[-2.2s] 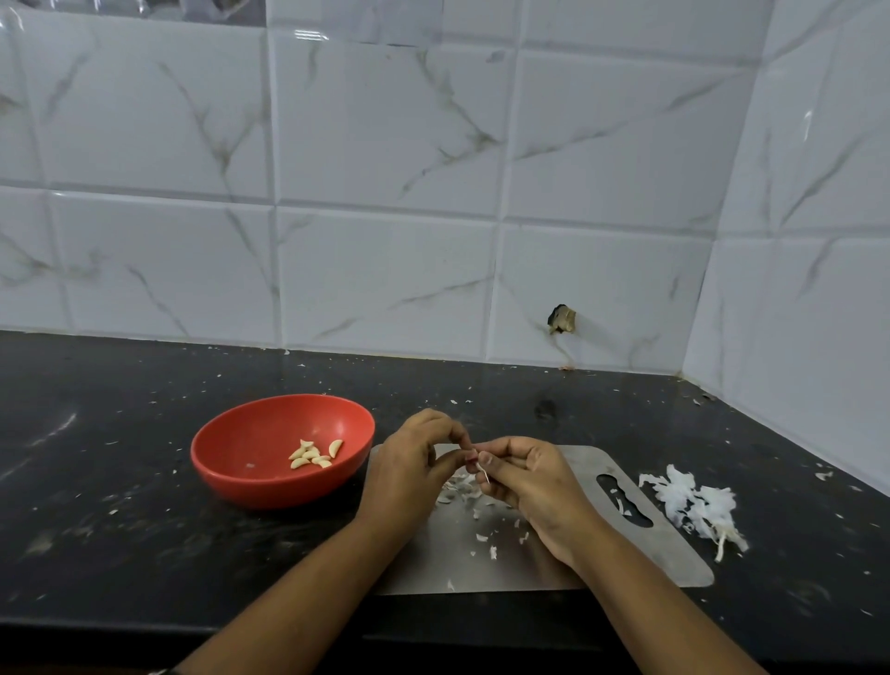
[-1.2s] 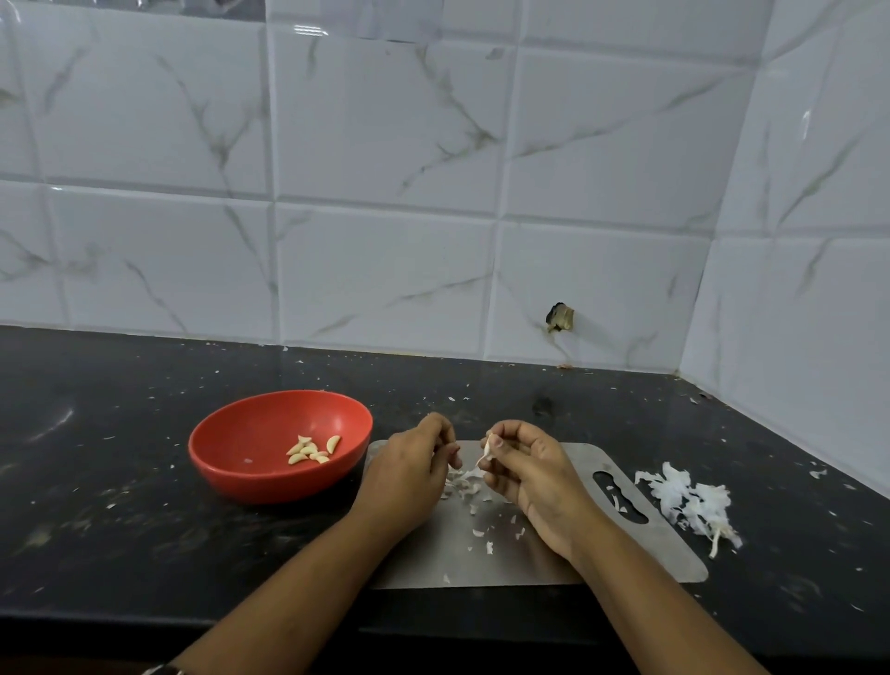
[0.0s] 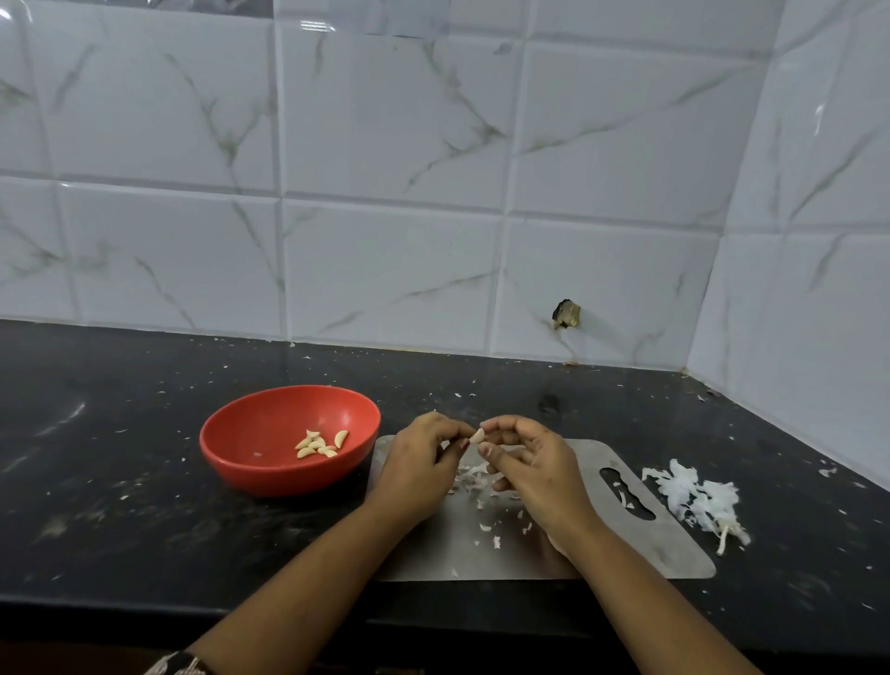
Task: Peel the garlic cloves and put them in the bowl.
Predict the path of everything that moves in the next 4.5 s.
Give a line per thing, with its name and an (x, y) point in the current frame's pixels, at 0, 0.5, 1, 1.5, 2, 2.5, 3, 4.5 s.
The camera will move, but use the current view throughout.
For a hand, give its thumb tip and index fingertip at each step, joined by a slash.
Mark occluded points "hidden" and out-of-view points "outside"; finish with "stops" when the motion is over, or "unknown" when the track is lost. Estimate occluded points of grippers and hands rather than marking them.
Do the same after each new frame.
left hand: (464, 437)/(476, 428) (476, 439)/(481, 440) (477, 437)/(488, 432) (478, 435)/(474, 433) (473, 442)/(470, 443) (468, 440)/(470, 447) (468, 436)/(466, 446) (474, 442)/(479, 436)
right hand: (480, 446)/(479, 432) (483, 437)/(477, 430) (470, 448)/(467, 449) (474, 445)/(468, 455) (477, 445)/(471, 461) (473, 445)/(471, 457) (488, 437)/(484, 448) (484, 437)/(476, 438)

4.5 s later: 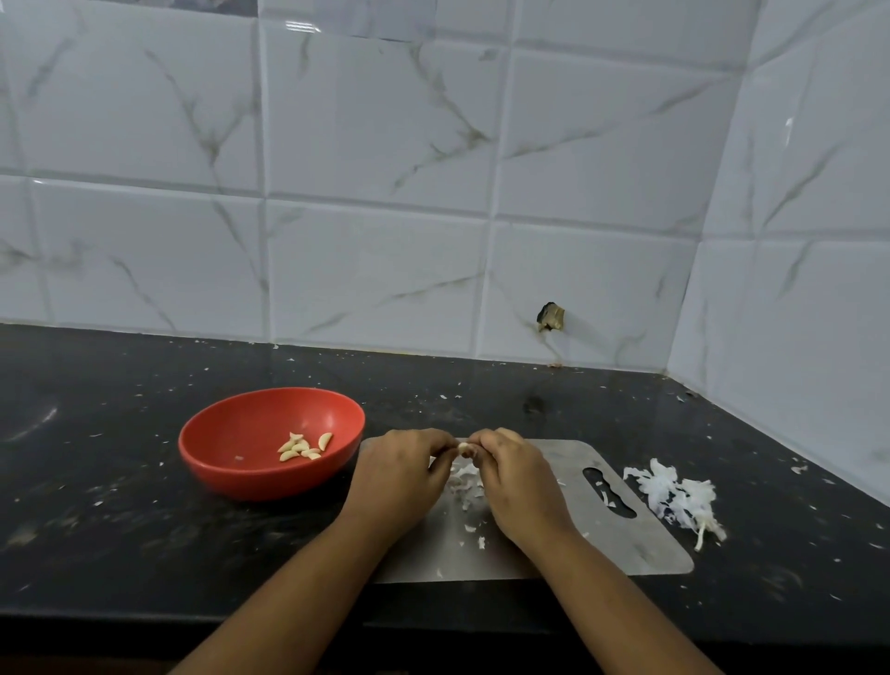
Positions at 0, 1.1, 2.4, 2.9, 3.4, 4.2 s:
left hand: (459, 443)/(464, 437) (456, 446)/(459, 452) (469, 441)/(462, 437) (462, 439)/(460, 432) (462, 442)/(466, 447) (455, 435)/(461, 464)
right hand: (468, 438)/(461, 440) (470, 443)/(461, 456) (477, 434)/(471, 435) (473, 437)/(468, 447) (466, 442)/(455, 460) (468, 445)/(458, 464)

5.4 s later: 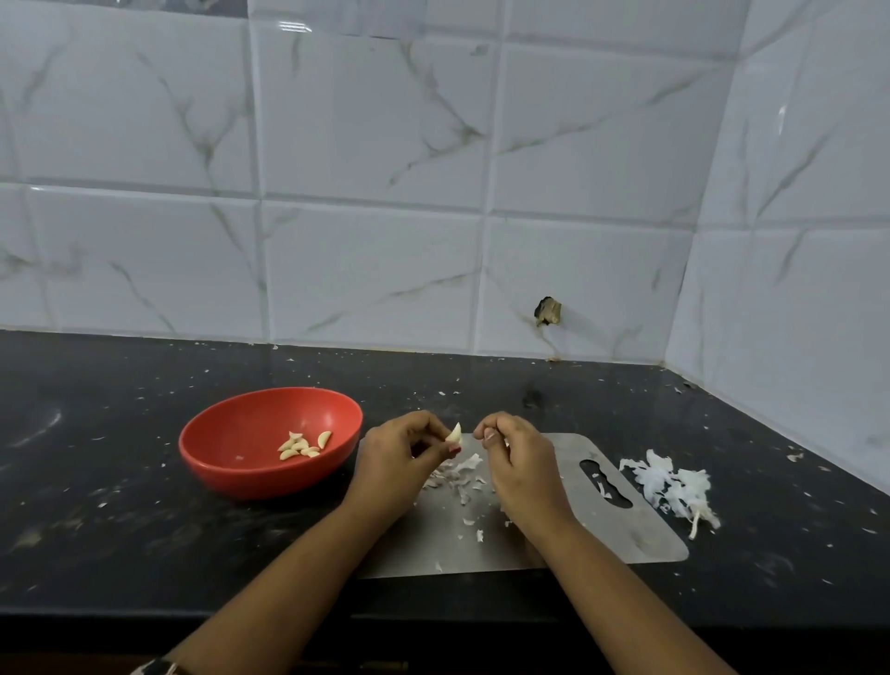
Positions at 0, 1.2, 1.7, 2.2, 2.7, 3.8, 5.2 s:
garlic clove: (453, 436) (299, 423) (295, 436) stops
garlic clove: hidden hidden hidden hidden (488, 456) (454, 446) (457, 450)
left hand: (457, 445)/(454, 440) (290, 438)/(285, 430) (280, 405)/(297, 406) (447, 448)/(464, 450) (452, 451)/(464, 450) (453, 442)/(453, 446) (452, 442)/(454, 440)
right hand: (490, 428)/(473, 435) (507, 439)/(493, 430) (508, 452)/(495, 442) (511, 456)/(491, 452) (501, 453)/(487, 438) (455, 452)/(452, 444) (462, 446)/(449, 443)

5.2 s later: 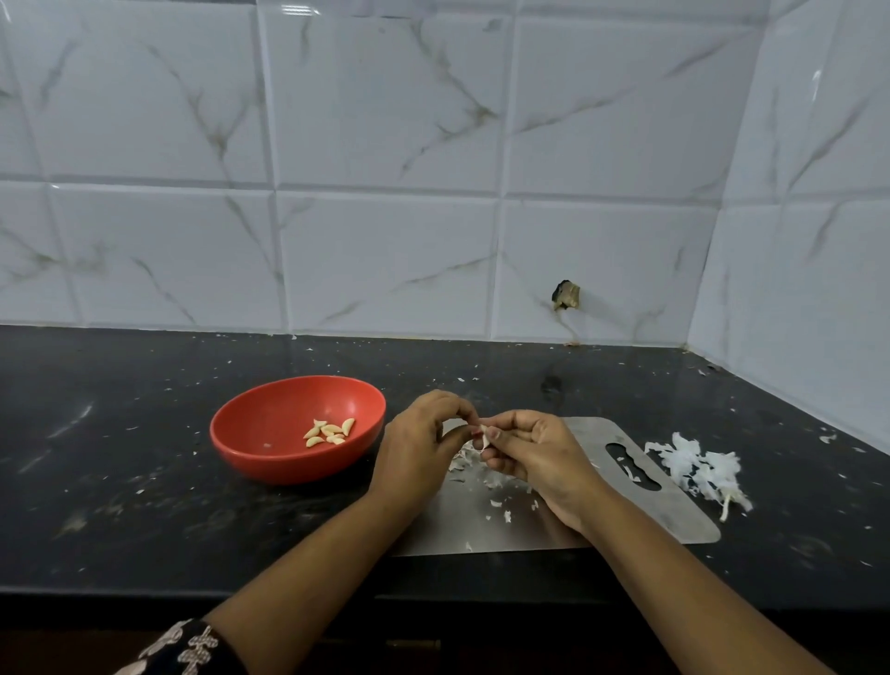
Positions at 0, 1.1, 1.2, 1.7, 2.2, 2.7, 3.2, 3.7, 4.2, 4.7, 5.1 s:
left hand: (476, 428)/(478, 425) (480, 428)/(485, 424) (480, 430)/(484, 425) (477, 428)/(479, 426) (471, 438)/(482, 428) (455, 446)/(489, 432) (453, 429)/(472, 424) (476, 430)/(479, 421) stops
right hand: (486, 431)/(473, 429) (487, 426)/(479, 424) (486, 425)/(476, 426) (483, 437)/(467, 438) (484, 438)/(466, 439) (482, 442)/(470, 447) (492, 430)/(477, 433) (487, 433)/(472, 432) (482, 438)/(470, 443) (484, 436)/(473, 442) (483, 435)/(479, 442)

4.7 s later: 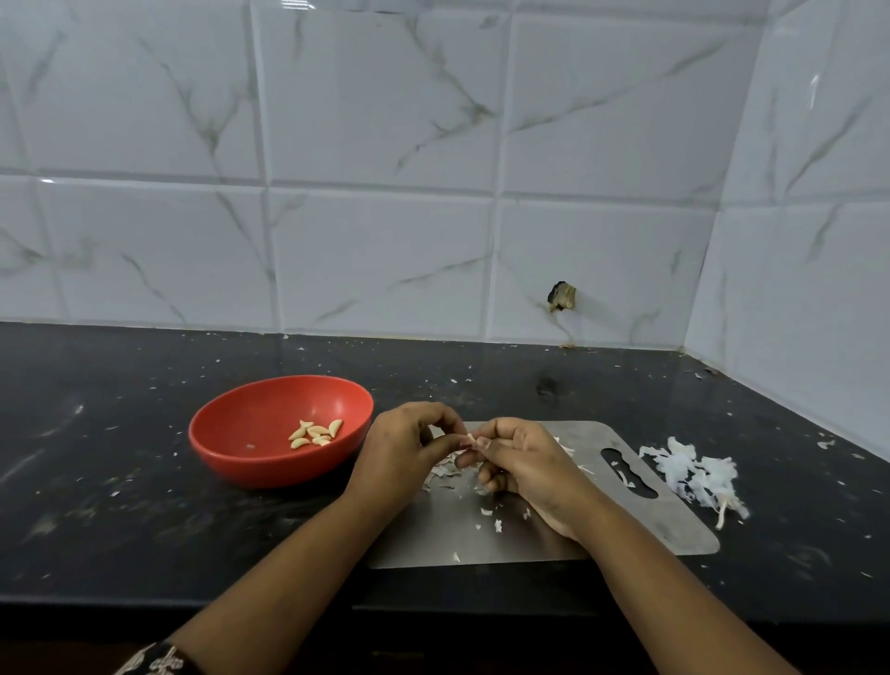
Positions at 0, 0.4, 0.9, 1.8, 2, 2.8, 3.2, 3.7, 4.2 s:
right hand: (474, 439)/(462, 445) (473, 438)/(468, 445) (475, 438)/(468, 447) (478, 439)/(471, 449) (478, 440)/(471, 450) (477, 439)/(472, 451) (477, 439)/(471, 451) (483, 431)/(472, 437) (481, 428)/(479, 439)

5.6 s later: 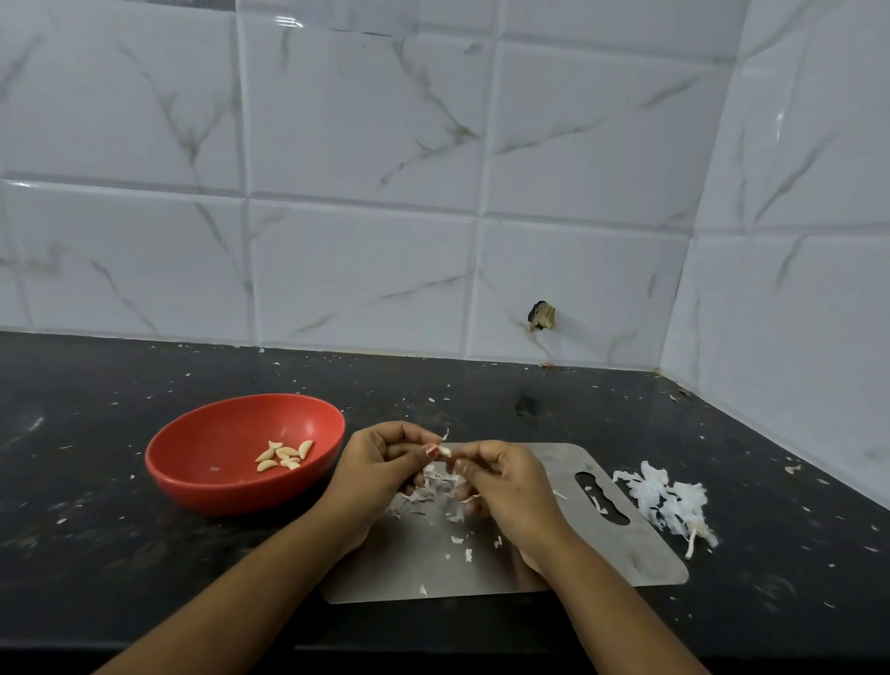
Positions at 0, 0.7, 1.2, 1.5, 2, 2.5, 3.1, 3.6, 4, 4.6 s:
left hand: (432, 450)/(439, 447) (439, 459)/(438, 449) (440, 457)/(442, 443) (439, 454)/(436, 434) (440, 458)/(429, 431) (441, 466)/(435, 427) (446, 470)/(436, 430) (445, 472)/(444, 433) (445, 472)/(441, 436) (441, 462)/(451, 432)
right hand: (456, 460)/(442, 454) (445, 461)/(445, 457) (439, 461)/(439, 463) (440, 456)/(432, 463) (436, 470)/(448, 456) (436, 473)/(436, 444) (449, 456)/(445, 458) (447, 464)/(444, 467) (450, 460)/(448, 467) (458, 458)/(449, 462)

